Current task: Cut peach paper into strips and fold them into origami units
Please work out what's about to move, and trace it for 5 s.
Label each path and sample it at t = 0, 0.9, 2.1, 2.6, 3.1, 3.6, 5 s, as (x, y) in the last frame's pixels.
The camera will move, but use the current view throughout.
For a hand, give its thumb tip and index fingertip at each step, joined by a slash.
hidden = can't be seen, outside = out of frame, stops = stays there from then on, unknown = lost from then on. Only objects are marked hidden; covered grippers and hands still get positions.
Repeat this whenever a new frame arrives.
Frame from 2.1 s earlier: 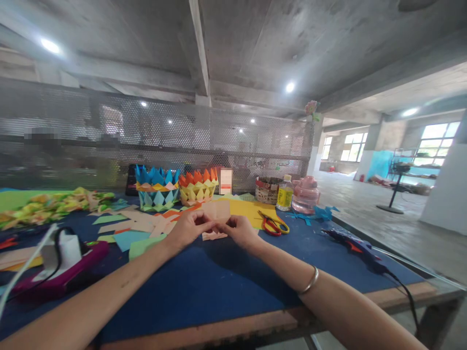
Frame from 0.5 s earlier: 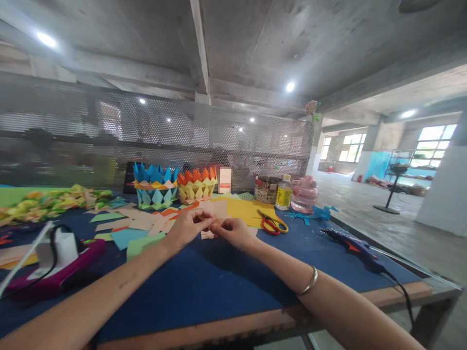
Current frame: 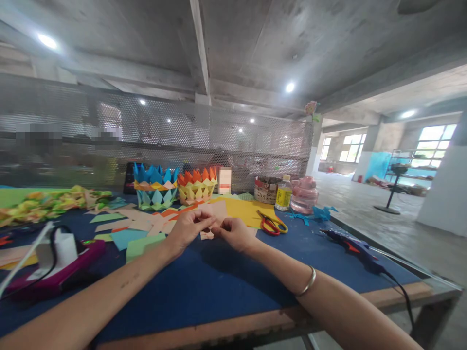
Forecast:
left hand: (217, 219)/(214, 220) (216, 216)/(210, 209) (217, 222)/(217, 225) (217, 220)/(216, 222) (210, 215)/(207, 217) (206, 212)/(205, 212) (215, 224)/(211, 220)
right hand: (212, 229)/(216, 236) (212, 227)/(217, 236) (215, 221)/(222, 227) (223, 216)/(220, 226) (220, 223)/(223, 210) (220, 225)/(211, 219) (214, 223)/(221, 213)

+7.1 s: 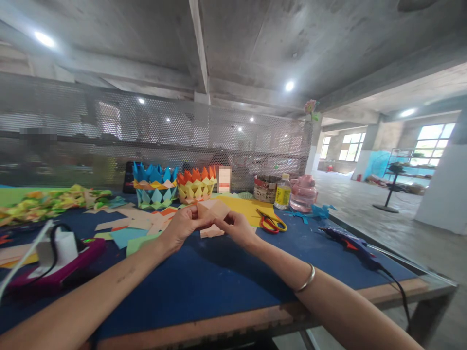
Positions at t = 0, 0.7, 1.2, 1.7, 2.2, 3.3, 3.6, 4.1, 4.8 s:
left hand: (215, 219)/(212, 216) (217, 221)/(210, 220) (215, 223)/(207, 221) (215, 223)/(211, 218) (215, 221)/(210, 214) (210, 217)/(197, 208) (209, 217)/(200, 207) stops

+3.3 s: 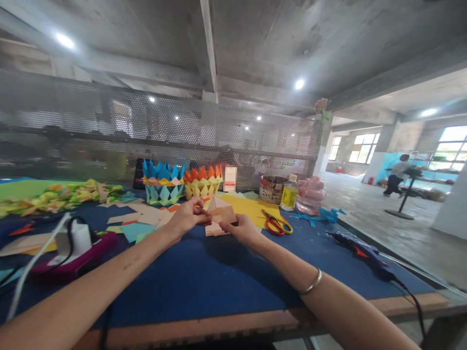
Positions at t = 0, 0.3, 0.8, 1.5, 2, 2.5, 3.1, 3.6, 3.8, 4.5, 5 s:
left hand: (216, 216)/(203, 207) (215, 216)/(206, 206) (215, 217)/(207, 206) (215, 215)/(207, 205) (219, 216)/(219, 212) (216, 215)/(215, 216) (216, 215)/(218, 213) (218, 217)/(218, 218) (220, 216)/(221, 217) (223, 218)/(226, 220) (225, 219)/(229, 221)
right hand: (220, 223)/(221, 227) (221, 223)/(222, 227) (221, 224)/(223, 227) (221, 222)/(222, 227) (218, 222)/(219, 224) (232, 219)/(222, 204) (223, 221)/(214, 217) (220, 220)/(220, 221) (224, 216)/(227, 218) (226, 215)/(229, 219) (228, 214)/(230, 218)

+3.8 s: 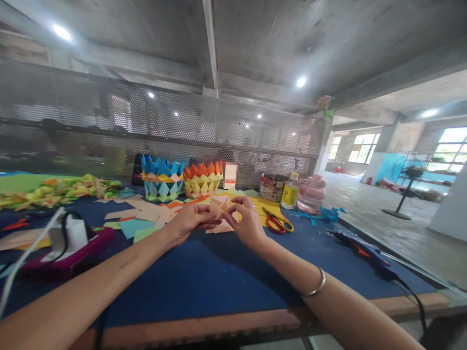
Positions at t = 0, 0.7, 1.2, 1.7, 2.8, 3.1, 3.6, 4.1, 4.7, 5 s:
left hand: (221, 214)/(221, 214) (224, 215)/(227, 217) (226, 216)/(229, 219) (226, 217)/(228, 220) (225, 215)/(226, 220) (225, 217)/(225, 221) (224, 218)/(222, 222) (225, 218)/(223, 224) (225, 219)/(221, 223) (223, 219)/(217, 225)
right hand: (225, 213)/(227, 216) (226, 212)/(229, 216) (229, 212)/(231, 215) (228, 212)/(231, 216) (224, 214)/(234, 201) (225, 216)/(234, 202) (224, 216)/(232, 204) stops

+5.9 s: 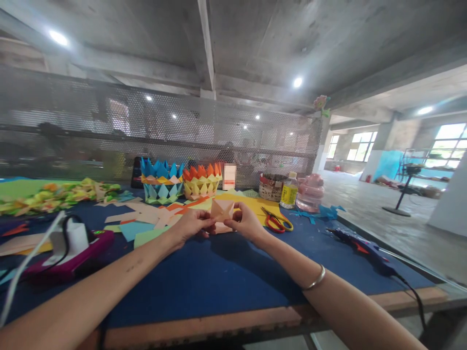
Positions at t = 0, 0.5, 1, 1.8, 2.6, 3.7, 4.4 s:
right hand: (224, 222)/(228, 211) (230, 211)/(229, 207) (226, 212)/(230, 204) (226, 218)/(232, 205) (220, 223)/(218, 221) (223, 218)/(220, 216) (223, 220)/(217, 220)

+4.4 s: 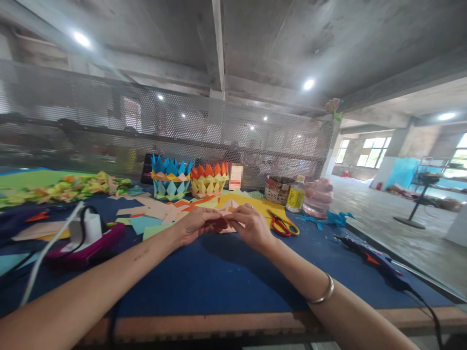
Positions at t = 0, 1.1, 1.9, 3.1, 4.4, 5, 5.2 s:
left hand: (224, 216)/(227, 220) (222, 206)/(221, 211) (229, 215)/(227, 219) (223, 215)/(217, 216) (228, 216)/(228, 218) stops
right hand: (229, 220)/(222, 219) (235, 216)/(226, 208) (226, 217)/(237, 204) (225, 225)/(231, 212) (231, 221)/(229, 223) (229, 217)/(225, 214) (230, 216)/(224, 213)

